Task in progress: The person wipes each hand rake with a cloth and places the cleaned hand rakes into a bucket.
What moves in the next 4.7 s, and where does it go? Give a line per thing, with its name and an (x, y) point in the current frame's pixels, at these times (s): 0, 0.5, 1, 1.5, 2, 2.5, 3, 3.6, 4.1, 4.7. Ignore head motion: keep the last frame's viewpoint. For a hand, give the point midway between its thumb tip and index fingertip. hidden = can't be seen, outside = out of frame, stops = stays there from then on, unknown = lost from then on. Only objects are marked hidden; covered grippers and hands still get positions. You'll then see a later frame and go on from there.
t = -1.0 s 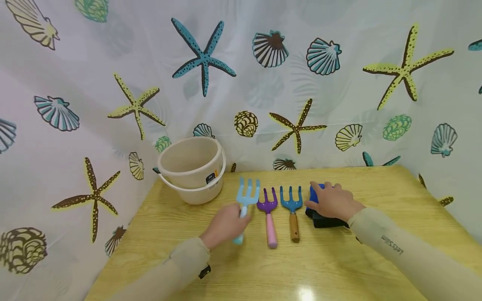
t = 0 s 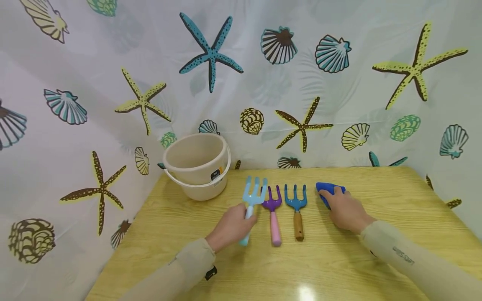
light blue hand rake: (251, 208) (260, 211) (265, 216) stops
blue and black cloth: (331, 196) (294, 190) (275, 200) (275, 204) (275, 206) (277, 202) (277, 208) (276, 195) (278, 197) (271, 192)
left hand: (254, 216) (263, 218) (270, 221) (272, 219) (273, 216) (274, 221) (277, 219) (277, 220) (276, 221) (272, 219)
right hand: (321, 197) (292, 187) (271, 195) (272, 202) (271, 202) (274, 199) (273, 204) (277, 191) (284, 196) (271, 190)

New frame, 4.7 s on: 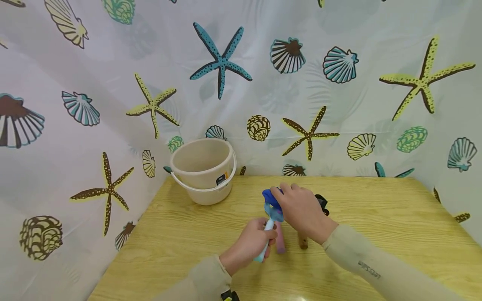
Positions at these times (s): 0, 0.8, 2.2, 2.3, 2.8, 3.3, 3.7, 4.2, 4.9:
blue and black cloth: (276, 197) (271, 193) (277, 202) (277, 209) (283, 204) (282, 206) (288, 188) (281, 199) (277, 196)
right hand: (276, 196) (271, 193) (277, 201) (277, 204) (284, 203) (284, 205) (287, 191) (280, 198) (275, 196)

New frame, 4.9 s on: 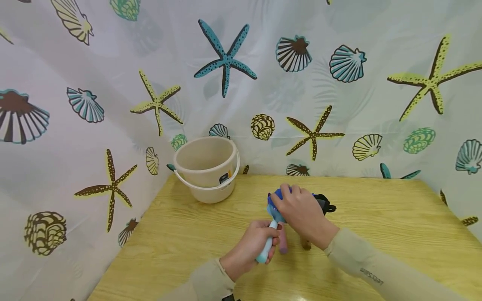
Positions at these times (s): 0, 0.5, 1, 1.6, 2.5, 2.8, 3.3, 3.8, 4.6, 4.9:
light blue hand rake: (274, 223) (274, 219) (272, 219) (272, 219) (269, 218) (267, 216) (270, 219) (269, 218) (278, 224) (275, 224)
blue and black cloth: (280, 196) (284, 187) (281, 200) (287, 202) (288, 207) (286, 214) (293, 197) (281, 215) (282, 206) (279, 213)
right hand: (278, 196) (283, 187) (279, 202) (290, 204) (291, 208) (286, 212) (293, 197) (281, 212) (282, 205) (280, 214)

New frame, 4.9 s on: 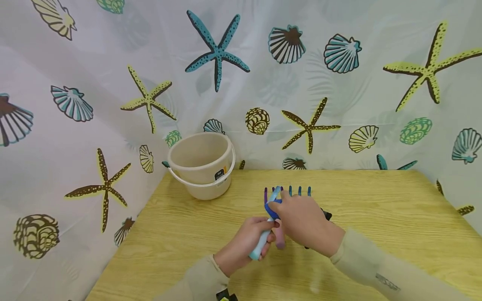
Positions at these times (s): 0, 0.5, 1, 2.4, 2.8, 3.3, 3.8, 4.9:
blue and black cloth: (275, 209) (282, 203) (276, 209) (286, 204) (293, 189) (284, 193) (284, 186) (292, 192)
right hand: (276, 209) (286, 203) (273, 208) (285, 206) (293, 193) (281, 199) (284, 190) (288, 193)

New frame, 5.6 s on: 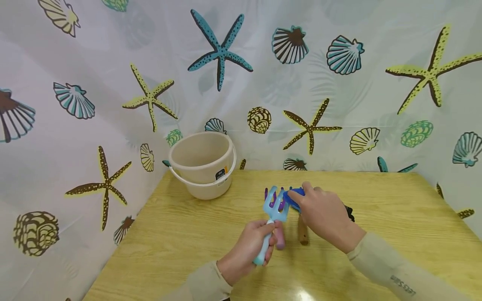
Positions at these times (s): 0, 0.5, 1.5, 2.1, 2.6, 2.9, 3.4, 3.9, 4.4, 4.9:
blue and black cloth: (295, 197) (287, 220) (284, 206) (288, 194) (276, 212) (285, 196) (287, 188) (281, 215) (292, 198) (284, 214)
right hand: (294, 198) (283, 218) (283, 205) (286, 197) (276, 212) (283, 199) (287, 192) (278, 213) (294, 202) (283, 213)

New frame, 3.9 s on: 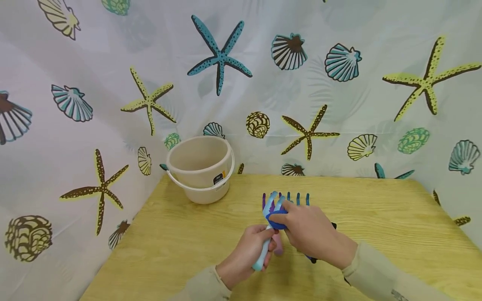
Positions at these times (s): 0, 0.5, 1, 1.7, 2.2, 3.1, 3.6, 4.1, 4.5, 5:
blue and black cloth: (279, 220) (290, 203) (282, 220) (293, 209) (296, 212) (288, 210) (285, 209) (291, 194) (277, 213) (279, 210)
right hand: (277, 219) (292, 207) (281, 218) (290, 212) (293, 214) (290, 210) (287, 209) (291, 197) (275, 214) (278, 208)

